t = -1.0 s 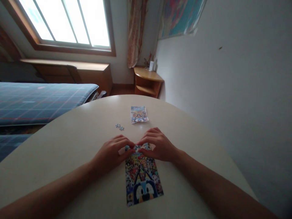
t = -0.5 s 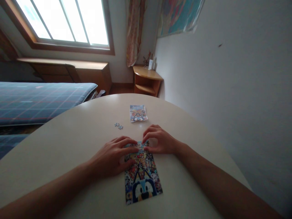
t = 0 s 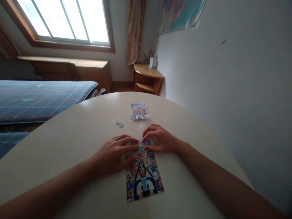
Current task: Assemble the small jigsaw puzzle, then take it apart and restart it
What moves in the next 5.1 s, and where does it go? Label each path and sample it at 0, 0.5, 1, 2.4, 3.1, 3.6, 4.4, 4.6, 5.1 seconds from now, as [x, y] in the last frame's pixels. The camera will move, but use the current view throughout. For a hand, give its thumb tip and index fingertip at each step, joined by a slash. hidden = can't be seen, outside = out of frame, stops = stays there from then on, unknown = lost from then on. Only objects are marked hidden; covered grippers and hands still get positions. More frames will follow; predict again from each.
blue and white puzzle piece: [141, 146] [141, 145] [138, 142] [137, 144] stops
left hand: [135, 157]/[140, 150] [134, 154]/[140, 150] [133, 149]/[137, 144] [134, 149]/[136, 144] [134, 147]/[134, 144] [133, 146]/[133, 146] [129, 139]/[132, 137] [130, 141]/[132, 139] [130, 144]/[133, 143]
right hand: [144, 149]/[143, 144] [145, 148]/[144, 144] [142, 142]/[142, 142] [139, 146]/[137, 145] [139, 144]/[137, 141] [140, 143]/[137, 142] [140, 141]/[137, 140] [140, 141]/[138, 140] [140, 143]/[137, 142]

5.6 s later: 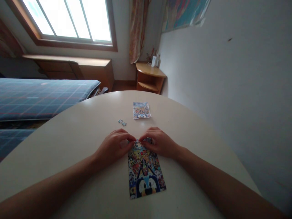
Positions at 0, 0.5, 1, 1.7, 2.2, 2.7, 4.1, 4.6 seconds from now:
blue and white puzzle piece: [138, 142] [136, 143] [136, 143] hidden hidden [137, 139] [151, 127] [151, 127]
blue and white puzzle piece: [124, 124] [124, 124] [124, 124] [124, 124] [124, 124] [124, 124] [127, 130] [127, 131]
left hand: [133, 141]/[135, 141] [133, 139]/[135, 142] [133, 140]/[135, 141] [131, 146]/[135, 139] [132, 150]/[135, 140] [131, 149]/[135, 140] [125, 132]/[127, 130] [126, 132]/[128, 131]
right hand: [141, 143]/[139, 142] [141, 144]/[137, 143] [141, 147]/[137, 147] [139, 148]/[134, 139] [137, 147]/[135, 142] [141, 139]/[137, 137] [154, 127]/[150, 124] [153, 127]/[150, 125]

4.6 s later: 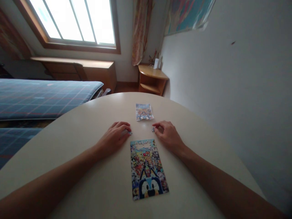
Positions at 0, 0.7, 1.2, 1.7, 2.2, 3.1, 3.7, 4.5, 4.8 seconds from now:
blue and white puzzle piece: [130, 133] [130, 133] [132, 135] [139, 144] [145, 141] [148, 146] stops
left hand: [129, 134]/[130, 133] [129, 134]/[129, 132] [131, 135]/[131, 135] [138, 144]/[137, 145] [140, 153]/[143, 147] [141, 164]/[150, 149] stops
right hand: [156, 129]/[153, 127] [155, 129]/[152, 127] [152, 130]/[149, 127] [143, 148]/[141, 143] [149, 144]/[146, 140] [151, 147]/[148, 145] [150, 147]/[147, 144] [150, 149]/[149, 145] [150, 150]/[150, 146]

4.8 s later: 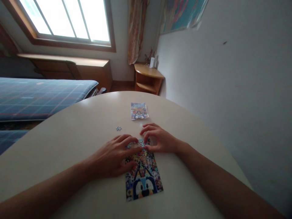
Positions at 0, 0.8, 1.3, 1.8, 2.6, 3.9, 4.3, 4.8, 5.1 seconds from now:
blue and white puzzle piece: [118, 128] [118, 128] [118, 128] [118, 128] [118, 128] [118, 128] [122, 130] [121, 130] [123, 132]
left hand: [135, 163]/[146, 150] [134, 161]/[144, 150] [134, 160]/[144, 150] [134, 161]/[144, 150] [134, 164]/[147, 150] [118, 131]/[119, 123] [121, 130]/[123, 132] [122, 131]/[124, 128] [124, 132]/[125, 130]
right hand: [145, 148]/[145, 145] [145, 148]/[144, 145] [146, 147]/[146, 144] [146, 147]/[145, 144] [149, 132]/[147, 131] stops

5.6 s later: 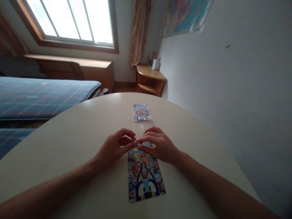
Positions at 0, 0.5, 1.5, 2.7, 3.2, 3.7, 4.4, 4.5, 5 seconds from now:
blue and white puzzle piece: [137, 143] [140, 142] [140, 145] [140, 146] [142, 142] [142, 142] [139, 145] [139, 146] [129, 137]
left hand: [136, 144]/[134, 138] [136, 146]/[137, 139] [136, 148]/[138, 143] [136, 152]/[138, 143] [137, 152]/[138, 144] [137, 152]/[138, 144] [137, 147]/[138, 145] [137, 147]/[138, 146] [125, 135]/[128, 135]
right hand: [138, 149]/[137, 143] [142, 145]/[141, 140] [143, 145]/[140, 145] [142, 148]/[141, 144] [144, 143]/[141, 139] [144, 142]/[142, 141] [140, 147]/[141, 140] [140, 148]/[141, 140] [154, 131]/[152, 129]

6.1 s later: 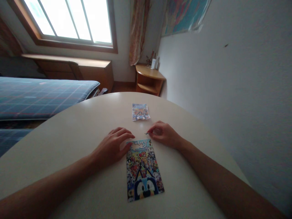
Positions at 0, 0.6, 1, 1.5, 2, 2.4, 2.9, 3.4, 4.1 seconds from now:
small cartoon jigsaw puzzle: [144, 170] [144, 170] [144, 170] [144, 170] [144, 170] [144, 170] [144, 169] [145, 164] [146, 165]
blue and white puzzle piece: [147, 134] [139, 145] [139, 145] [141, 144] [141, 144] [141, 144] [141, 144] [143, 141] [143, 142]
left hand: [130, 143]/[135, 140] [134, 147]/[139, 144] [135, 147]/[140, 145] [134, 149]/[140, 147] [135, 156]/[142, 148] [135, 152]/[139, 146] [126, 136]/[129, 132] [128, 138]/[128, 136] [127, 138]/[126, 137]
right hand: [150, 135]/[148, 134] [142, 145]/[139, 145] [141, 146]/[139, 146] [145, 139]/[141, 138] [145, 141]/[140, 138] [144, 141]/[140, 137] [143, 141]/[141, 133] [146, 138]/[142, 132] [146, 138]/[141, 133]

